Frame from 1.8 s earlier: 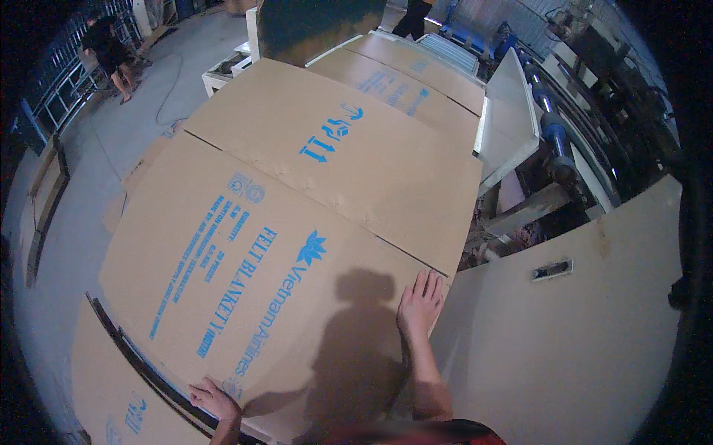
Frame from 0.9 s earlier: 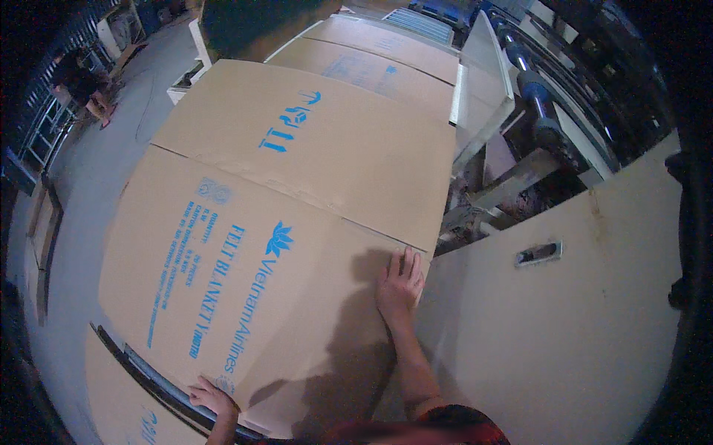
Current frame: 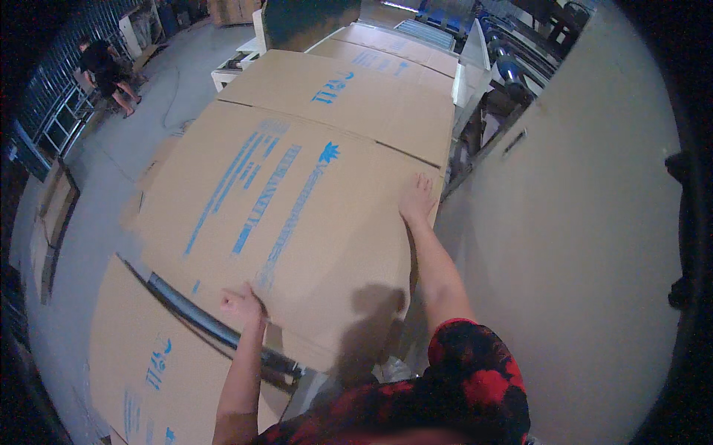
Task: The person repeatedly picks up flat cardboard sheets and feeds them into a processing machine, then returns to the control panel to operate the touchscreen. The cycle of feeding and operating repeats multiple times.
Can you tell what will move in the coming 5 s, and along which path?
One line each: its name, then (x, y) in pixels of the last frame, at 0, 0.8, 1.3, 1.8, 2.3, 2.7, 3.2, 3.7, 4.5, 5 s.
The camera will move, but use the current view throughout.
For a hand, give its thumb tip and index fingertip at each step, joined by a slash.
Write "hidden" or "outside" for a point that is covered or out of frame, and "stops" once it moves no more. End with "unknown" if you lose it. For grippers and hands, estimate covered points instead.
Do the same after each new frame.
printed flat cardboard box: (299, 172) (336, 417) hidden hidden hidden hidden hidden hidden hidden hidden
left hand: (250, 285)/(224, 291) outside outside outside (581, 438)/(582, 433) (602, 432)/(603, 430) (624, 395)/(624, 391) (648, 364)/(649, 360) (633, 390)/(632, 389) (625, 399)/(624, 399)
right hand: (406, 188)/(417, 175) outside unknown

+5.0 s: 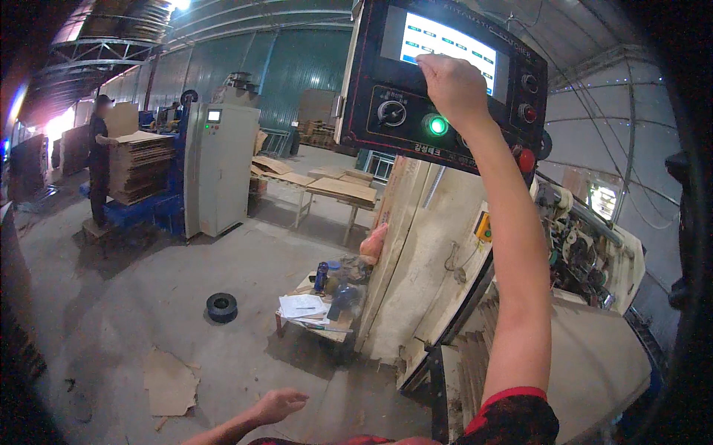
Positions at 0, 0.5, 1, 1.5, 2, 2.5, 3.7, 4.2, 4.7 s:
left hand: (303, 405)/(307, 397) (302, 414)/(303, 407) stops
right hand: (421, 61)/(419, 57) (488, 100)/(485, 94) (490, 90)/(485, 85) (484, 64)/(479, 59) (476, 53)/(473, 47) (479, 52)/(475, 46) (461, 60)/(455, 55) (463, 65)/(459, 60) (467, 63)/(463, 57)

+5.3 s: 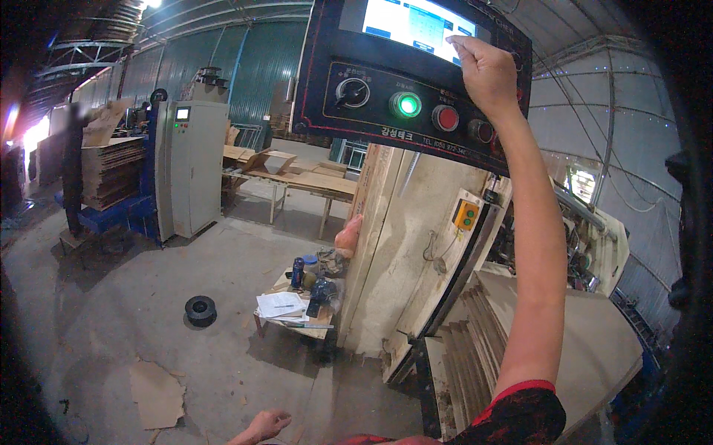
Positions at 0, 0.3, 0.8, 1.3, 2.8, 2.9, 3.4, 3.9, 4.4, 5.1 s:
slotted cardboard sheet with blue print: (579, 336) (579, 336) (579, 336) (579, 336) (629, 344) (627, 344) (623, 346) (629, 315) (638, 304) (625, 307)
left hand: (290, 421)/(287, 416) (289, 421)/(287, 416) (290, 422)/(287, 417) (328, 433)/(334, 426) (538, 306)/(530, 300) (543, 304)/(536, 299) (606, 307)/(604, 297) (597, 349)/(602, 340) (593, 354)/(593, 347) unknown
right hand: (455, 43)/(448, 37) (451, 44)/(445, 39) (476, 53)/(469, 49) (544, 188)/(540, 175) (604, 392)/(611, 373) (603, 390)/(610, 370) (614, 358)/(609, 346) (637, 354)/(637, 363) (636, 344)/(637, 345) (623, 344)/(621, 339)

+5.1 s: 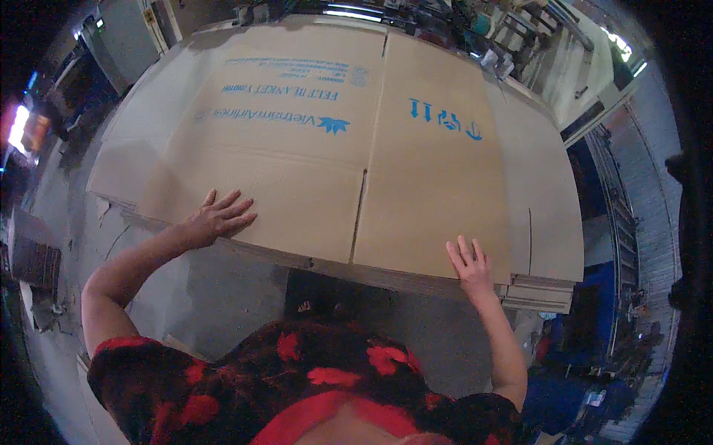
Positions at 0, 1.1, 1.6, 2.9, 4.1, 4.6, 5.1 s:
slotted cardboard sheet with blue print: (340, 150) (346, 115) (353, 107) (361, 120) (332, 82) (337, 56) (344, 51)
right hand: (459, 262)/(448, 244) (469, 245)/(467, 231) (463, 227)/(458, 213) (476, 185)/(463, 170) (473, 129)/(456, 105) (457, 109)/(443, 91) (382, 250)/(372, 241)

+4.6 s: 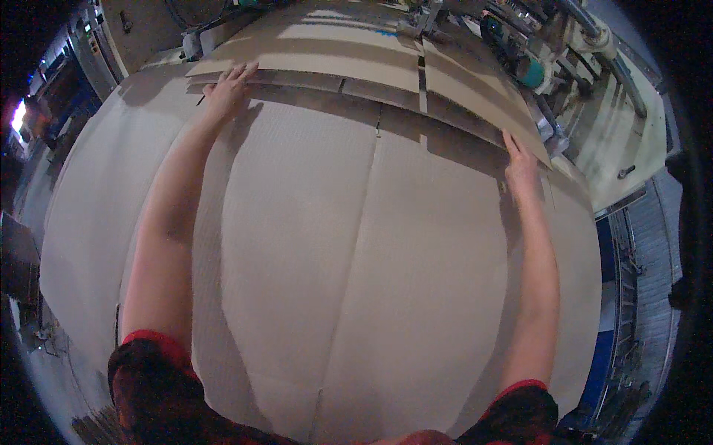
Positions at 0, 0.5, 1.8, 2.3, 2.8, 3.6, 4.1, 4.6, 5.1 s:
slotted cardboard sheet with blue print: (379, 50) (394, 38) hidden hidden hidden hidden hidden hidden hidden
left hand: (246, 90)/(257, 65) (103, 324)/(89, 313) (120, 352)/(105, 329) (102, 383)/(96, 366) (58, 333)/(56, 323) (46, 248)/(51, 244) (42, 215)/(47, 213) (44, 211)/(49, 209) (47, 210)/(52, 208)
right hand: (516, 161)/(503, 134) (392, 358)/(381, 348) (196, 323)/(190, 316) (92, 250)/(88, 236) (126, 214)/(132, 207) unknown

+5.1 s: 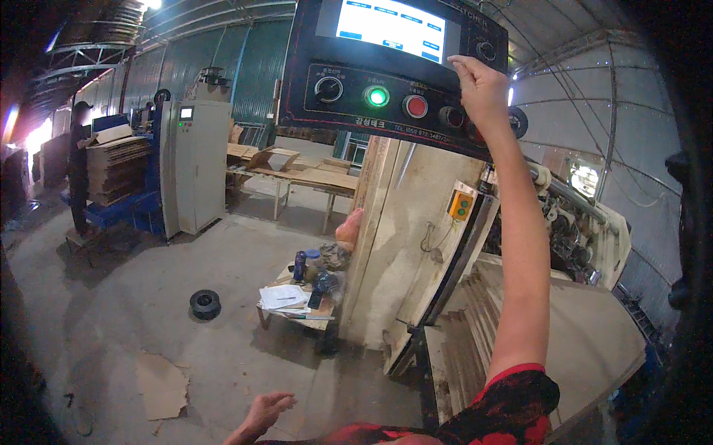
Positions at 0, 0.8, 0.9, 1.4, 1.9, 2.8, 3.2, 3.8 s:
right hand: (455, 63)/(451, 59) (457, 48)/(452, 45) (458, 42)/(454, 39) (449, 32)/(447, 29) (447, 30)/(445, 26) (449, 30)/(446, 26) (452, 30)/(448, 25) (451, 42)/(446, 37)

